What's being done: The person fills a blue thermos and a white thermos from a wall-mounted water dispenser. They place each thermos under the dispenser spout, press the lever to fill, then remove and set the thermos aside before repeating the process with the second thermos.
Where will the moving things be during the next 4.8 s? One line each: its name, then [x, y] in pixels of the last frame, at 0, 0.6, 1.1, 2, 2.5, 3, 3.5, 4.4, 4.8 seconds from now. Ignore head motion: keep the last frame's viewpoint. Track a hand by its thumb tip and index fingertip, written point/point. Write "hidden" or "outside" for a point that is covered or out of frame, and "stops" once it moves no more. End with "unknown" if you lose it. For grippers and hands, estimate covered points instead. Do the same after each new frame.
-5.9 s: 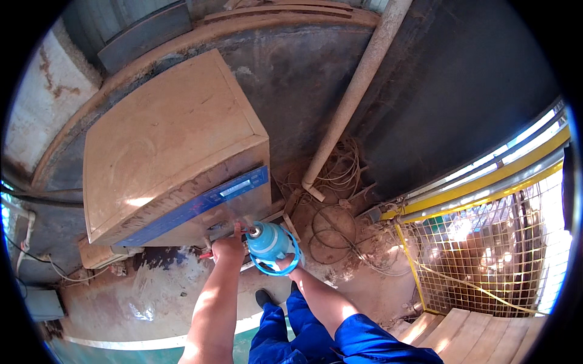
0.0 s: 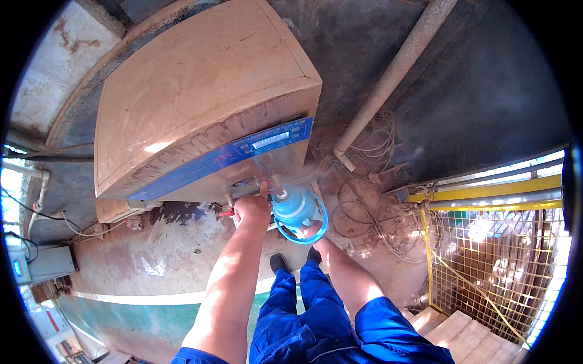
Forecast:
left hand: [259, 206]/[263, 180] [259, 207]/[263, 182] [256, 202]/[261, 181] [248, 217]/[257, 183] [247, 228]/[254, 185] [250, 214]/[255, 185] [249, 227]/[254, 184] [252, 211]/[257, 187] [251, 210]/[256, 186]

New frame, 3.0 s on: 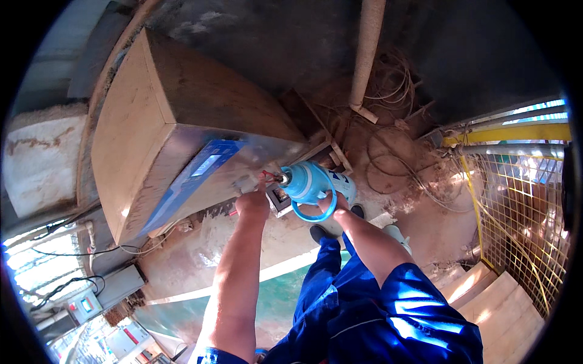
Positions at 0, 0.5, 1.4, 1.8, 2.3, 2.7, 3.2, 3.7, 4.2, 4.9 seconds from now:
left hand: [261, 204]/[260, 175] [264, 216]/[259, 173] [260, 202]/[261, 176] [261, 200]/[262, 174] [262, 200]/[263, 174] [261, 199]/[263, 174] [259, 211]/[261, 172] stops

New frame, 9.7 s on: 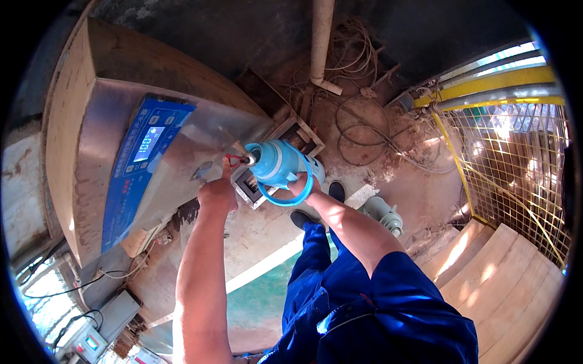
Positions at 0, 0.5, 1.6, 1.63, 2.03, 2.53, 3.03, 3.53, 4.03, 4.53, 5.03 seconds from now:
blue thermos: [280, 164] [280, 165] [281, 166] [281, 166] [283, 164] [283, 164] [282, 164] [281, 165] [281, 165] [282, 167] [299, 190]
left hand: [230, 208]/[222, 158] [230, 209]/[222, 160] [231, 210]/[223, 161] [231, 210]/[223, 161] [232, 211]/[222, 162] [233, 211]/[223, 162] [234, 210]/[224, 161] [233, 211]/[223, 163] [236, 209]/[221, 163] [276, 213]/[253, 191] [270, 220]/[258, 210]
right hand: [290, 183]/[295, 178] [291, 184]/[295, 179] [293, 183]/[297, 178] [293, 183]/[297, 179] [295, 181]/[299, 177] [296, 182]/[300, 177] [296, 181]/[300, 176] [296, 181]/[297, 177] [294, 181]/[299, 177] [296, 182]/[301, 178] [321, 203]/[318, 198]

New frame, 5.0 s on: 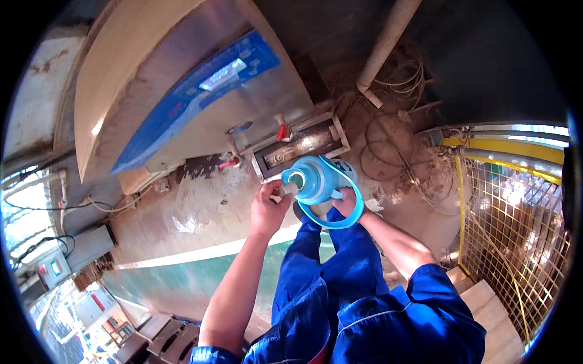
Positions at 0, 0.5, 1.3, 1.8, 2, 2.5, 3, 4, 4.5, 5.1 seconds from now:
blue thermos: [316, 180] [287, 232] [268, 242] [262, 227] [262, 228] [258, 243] stops
white thermos: [380, 227] [380, 227] [380, 227] [380, 233] [377, 234] [354, 236] [312, 260] [298, 281] [311, 244] [359, 212]
small thermos stopper: [288, 189] [258, 244] [254, 256] [250, 240] stops
left hand: [288, 197]/[279, 185] [268, 248]/[257, 230] [258, 262]/[252, 246] [252, 247]/[246, 236] [254, 246]/[247, 236] [286, 256]/[277, 236] [317, 312]/[309, 296] [278, 339]/[271, 322] [309, 302]/[271, 273] [355, 258]/[303, 249]
right hand: [334, 199]/[332, 193] [309, 240]/[309, 233] [334, 248]/[337, 243] [382, 251]/[396, 245] [380, 250]/[393, 245] [357, 261]/[371, 251] [303, 308]/[325, 296] [337, 287]/[344, 272] [340, 336]/[334, 328] [315, 265]/[319, 256]

